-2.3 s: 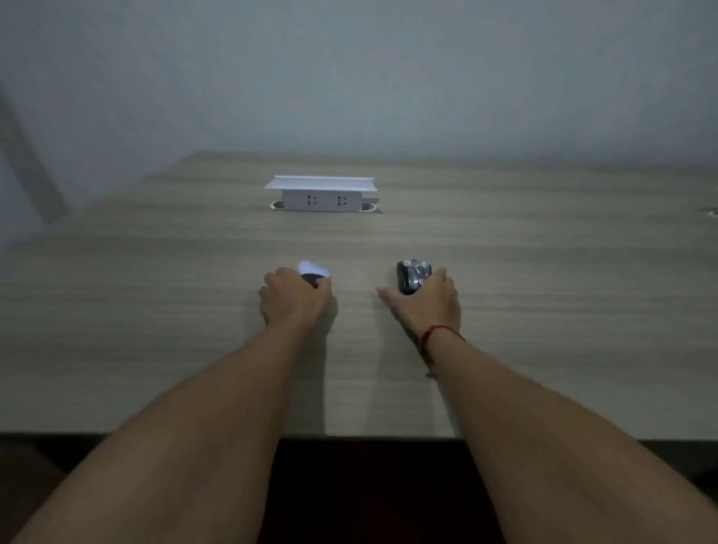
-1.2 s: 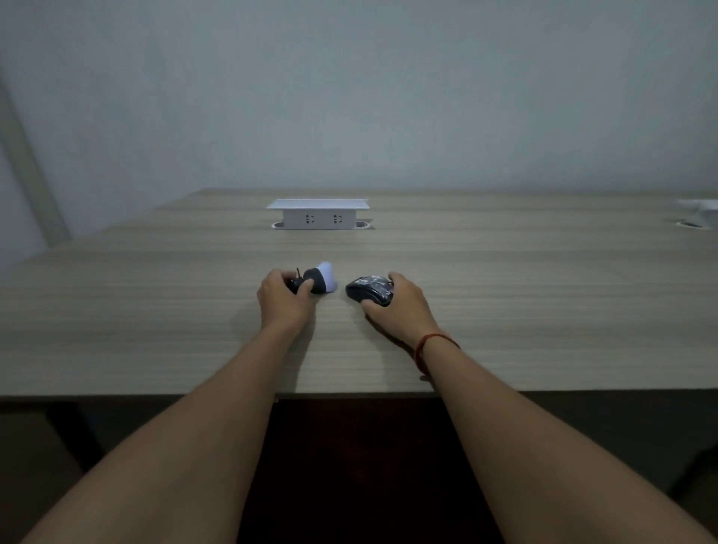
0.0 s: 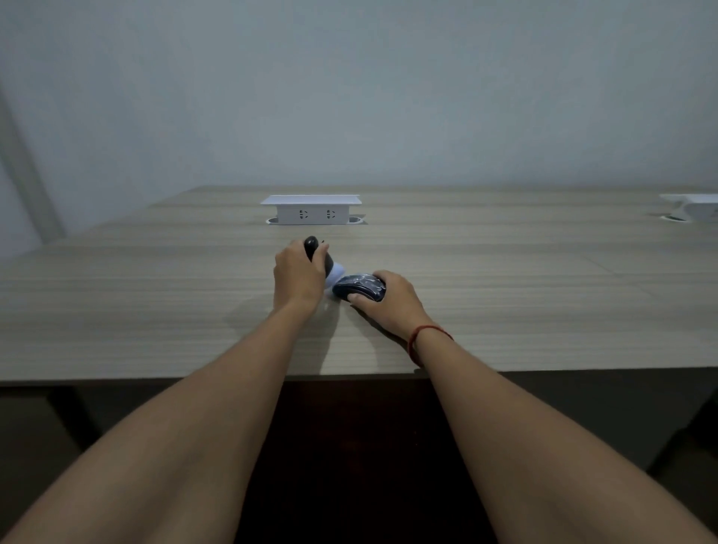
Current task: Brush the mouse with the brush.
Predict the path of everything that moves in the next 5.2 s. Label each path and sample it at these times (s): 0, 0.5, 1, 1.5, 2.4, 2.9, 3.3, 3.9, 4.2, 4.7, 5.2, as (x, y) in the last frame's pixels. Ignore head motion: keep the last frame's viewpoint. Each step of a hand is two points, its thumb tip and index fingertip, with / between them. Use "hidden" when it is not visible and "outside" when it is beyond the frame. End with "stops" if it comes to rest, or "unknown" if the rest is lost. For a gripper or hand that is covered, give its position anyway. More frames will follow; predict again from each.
black brush with white bristles: (324, 261) (324, 271) (326, 272) (336, 267) (330, 257) (329, 253) (331, 261) (328, 257) (328, 264) (347, 267) (347, 266)
left hand: (324, 239)/(311, 252) (324, 249)/(312, 262) (328, 253)/(316, 264) (337, 249)/(326, 265) (334, 239)/(328, 257) (329, 234)/(321, 250) (334, 241)/(322, 250) (329, 240)/(320, 248) (329, 248)/(317, 257) (342, 245)/(333, 262) (346, 247)/(336, 261)

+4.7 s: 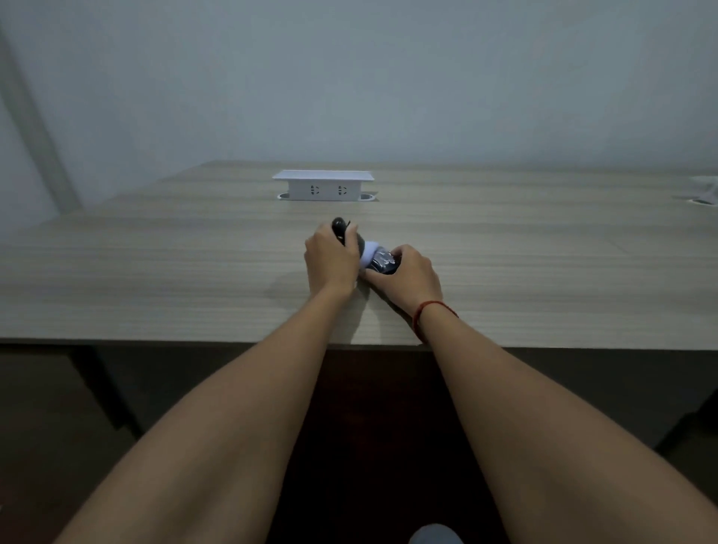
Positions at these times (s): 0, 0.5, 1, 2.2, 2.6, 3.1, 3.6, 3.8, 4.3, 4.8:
black brush with white bristles: (357, 241) (357, 240) (341, 244) (345, 247) (345, 233) (357, 237) (352, 240) (356, 227) (374, 232) (354, 234)
left hand: (353, 218)/(343, 236) (356, 221)/(346, 235) (346, 231)/(339, 243) (339, 230)/(333, 244) (337, 215)/(334, 230) (355, 216)/(348, 226) (360, 227)/(348, 237) (357, 210)/(349, 223) (379, 208)/(367, 220) (359, 222)/(345, 231)
right hand: (359, 272)/(385, 264) (363, 270)/(384, 265) (360, 271)/(386, 266) (405, 245)/(395, 260) (342, 281)/(376, 260) (348, 272)/(373, 270) stops

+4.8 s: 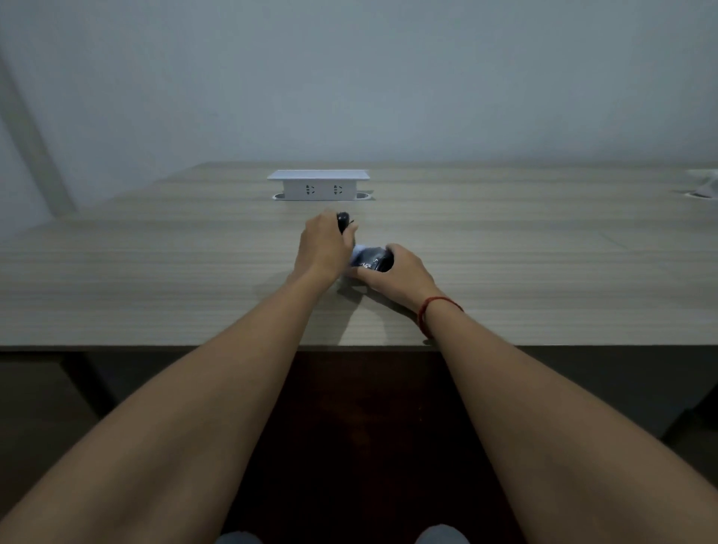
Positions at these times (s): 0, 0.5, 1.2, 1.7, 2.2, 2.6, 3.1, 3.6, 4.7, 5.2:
black brush with white bristles: (349, 233) (349, 240) (366, 236) (349, 236) (340, 235) (338, 236) (358, 236) (332, 244) (344, 245) (363, 230)
left hand: (354, 221)/(341, 231) (355, 227)/(340, 234) (372, 219)/(358, 232) (351, 217)/(340, 230) (341, 216)/(331, 231) (339, 219)/(330, 229) (361, 215)/(348, 223) (337, 233)/(327, 236) (348, 226)/(335, 241) (361, 212)/(353, 224)
right hand: (349, 272)/(372, 262) (352, 271)/(371, 264) (351, 272)/(372, 258) (355, 271)/(374, 262) (362, 274)/(375, 255) (355, 276)/(375, 256) (365, 279)/(384, 243) (360, 280)/(377, 245) (351, 276)/(378, 261) (350, 273)/(377, 257)

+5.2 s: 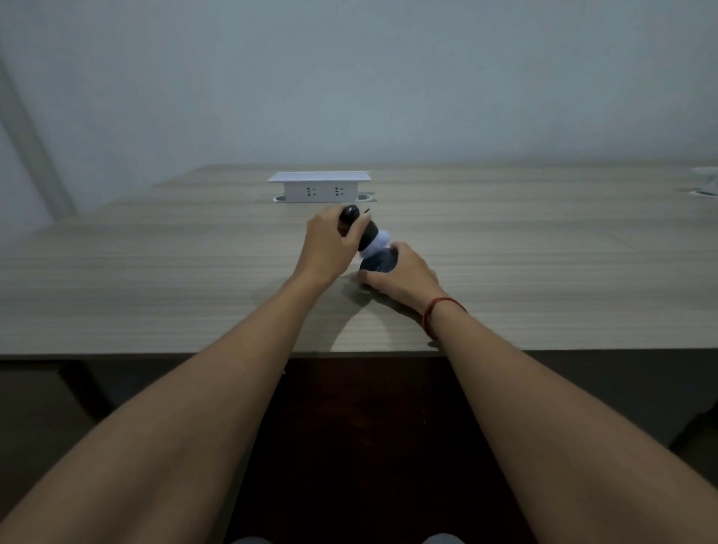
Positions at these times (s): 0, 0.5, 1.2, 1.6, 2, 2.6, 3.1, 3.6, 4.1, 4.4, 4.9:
black brush with white bristles: (366, 231) (357, 245) (366, 233) (353, 228) (357, 231) (347, 246) (349, 254) (354, 261) (357, 236) (337, 244) (342, 253)
left hand: (364, 213)/(355, 225) (364, 232)/(355, 241) (362, 209)/(353, 221) (347, 208)/(337, 219) (350, 209)/(340, 219) (342, 232)/(334, 242) (349, 234)/(341, 253) (352, 239)/(348, 253) (359, 214)/(346, 230) (341, 232)/(327, 239) (349, 239)/(332, 251)
right hand: (353, 276)/(380, 259) (359, 275)/(390, 251) (369, 275)/(379, 258) (369, 275)/(389, 244) (378, 264)/(391, 245) (384, 260)/(390, 256) (362, 273)/(384, 260) (359, 276)/(384, 260) (363, 278)/(377, 260) (366, 285)/(381, 251) (384, 275)/(383, 252)

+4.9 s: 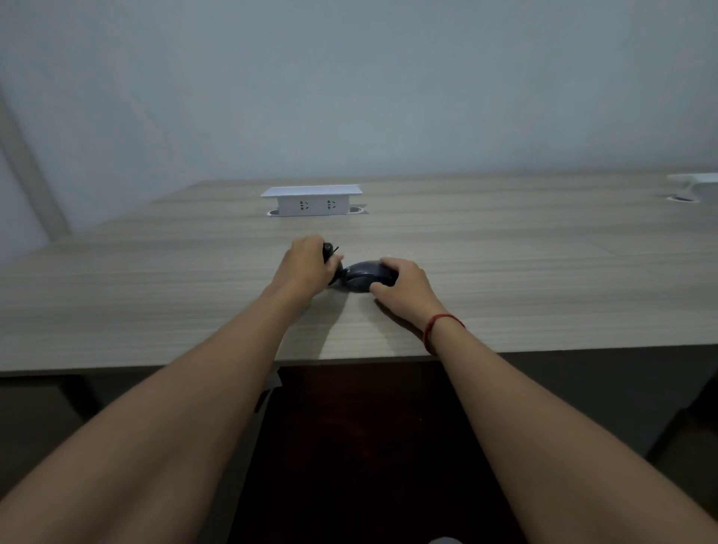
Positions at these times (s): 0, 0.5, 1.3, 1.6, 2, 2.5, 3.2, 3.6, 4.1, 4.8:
black brush with white bristles: (334, 265) (336, 269) (335, 265) (345, 258) (348, 258) (347, 265) (351, 259) (348, 269) (350, 258) (354, 254)
left hand: (340, 251)/(324, 263) (343, 252)/(328, 261) (342, 250)/(326, 261) (352, 240)/(330, 253) (353, 241)/(337, 254) (347, 246)/(336, 267) (348, 244)/(344, 257) (349, 253)/(338, 269) (359, 247)/(338, 256) (356, 248)/(342, 252)
right hand: (374, 284)/(373, 262) (354, 268)/(384, 256) (342, 281)/(371, 256) (350, 291)/(377, 276) (352, 285)/(383, 253) (371, 270)/(368, 274) (378, 258)/(369, 276) (377, 258)/(376, 277) (356, 285)/(398, 247) (358, 279)/(401, 251)

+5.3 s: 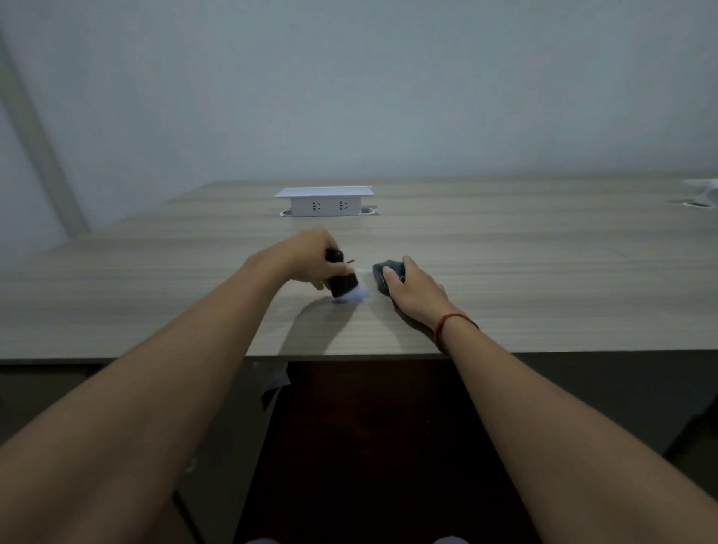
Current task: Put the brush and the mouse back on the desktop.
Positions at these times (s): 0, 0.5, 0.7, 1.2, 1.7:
black brush with white bristles: (341, 279) (351, 289) (349, 251) (359, 271) (356, 266)
left hand: (350, 267)/(336, 275) (363, 273)/(355, 272) (357, 243)/(343, 245) (364, 271)/(360, 275) (359, 269)/(358, 268)

